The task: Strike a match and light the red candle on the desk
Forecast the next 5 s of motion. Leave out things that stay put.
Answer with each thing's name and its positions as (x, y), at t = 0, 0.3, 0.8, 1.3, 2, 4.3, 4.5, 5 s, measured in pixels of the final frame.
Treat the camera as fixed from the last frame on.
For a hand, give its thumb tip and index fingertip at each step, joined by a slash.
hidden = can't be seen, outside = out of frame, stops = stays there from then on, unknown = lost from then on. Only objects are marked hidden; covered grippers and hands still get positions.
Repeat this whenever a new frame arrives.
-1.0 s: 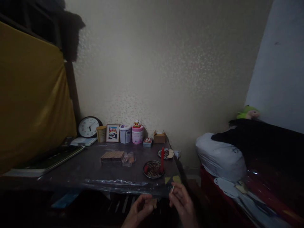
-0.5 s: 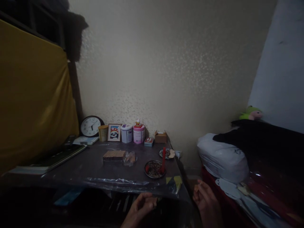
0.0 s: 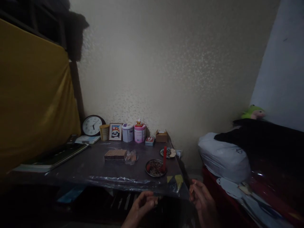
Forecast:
small brown matchbox: (154, 200) (154, 200) (153, 200) (155, 200) (157, 200) hidden (154, 193) (153, 192)
wooden match: (192, 185) (191, 184) (191, 185) (188, 184) (181, 185) (181, 174) (165, 186) (158, 189)
right hand: (193, 184)/(192, 182) (192, 184)/(191, 182) (192, 183)/(191, 182) (188, 182)/(188, 182) (183, 183)/(181, 186) (185, 176)/(185, 176) (169, 181)/(168, 182) (164, 192)/(160, 190)

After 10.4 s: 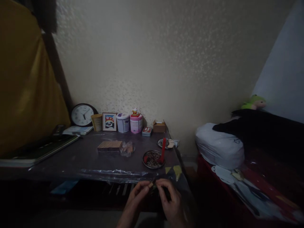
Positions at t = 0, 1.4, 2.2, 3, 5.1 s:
small brown matchbox: (151, 185) (151, 183) (150, 182) (149, 183) (145, 180)
wooden match: (155, 184) (155, 181) (155, 181) (161, 174) (173, 162)
left hand: (148, 187)/(150, 184) (147, 185)/(149, 182) (147, 184)/(148, 182) (146, 184)/(148, 182) (143, 181)/(145, 180)
right hand: (161, 186)/(158, 186) (160, 185)/(157, 183) (160, 184)/(157, 182) (167, 175)/(164, 175) (180, 163)/(176, 163)

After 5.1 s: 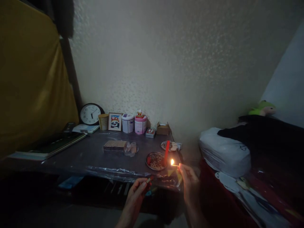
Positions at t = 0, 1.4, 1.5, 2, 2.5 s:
wooden match: (176, 165) (175, 142) stops
right hand: (183, 168)/(179, 168) (179, 144)/(180, 145) (178, 143)/(179, 144) stops

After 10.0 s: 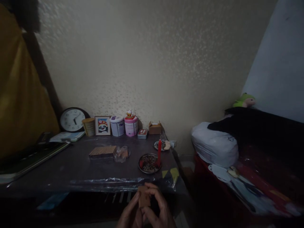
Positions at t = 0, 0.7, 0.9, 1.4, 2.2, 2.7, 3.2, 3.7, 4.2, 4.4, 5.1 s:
small brown matchbox: (144, 197) (144, 196) (144, 196) (144, 196) (143, 199) (147, 207) (145, 208) (144, 211) (145, 214) (145, 215) (145, 207)
left hand: (139, 196)/(143, 192) (140, 191)/(145, 188) (141, 191)/(145, 188) (141, 192)/(146, 186) (140, 192)/(146, 191) (144, 196)/(152, 195) (144, 198)/(151, 192) (141, 202)/(149, 195) (143, 204)/(150, 201) (145, 204)/(151, 203) (146, 199)/(150, 195)
right hand: (147, 209)/(144, 195) (146, 206)/(144, 194) (147, 206)/(144, 194) (146, 204)/(145, 189) (153, 191)/(149, 188) (152, 192)/(151, 199) (153, 191)/(153, 195) (152, 201)/(149, 205) (153, 208)/(153, 214) (153, 209)/(153, 214) (157, 202)/(157, 205)

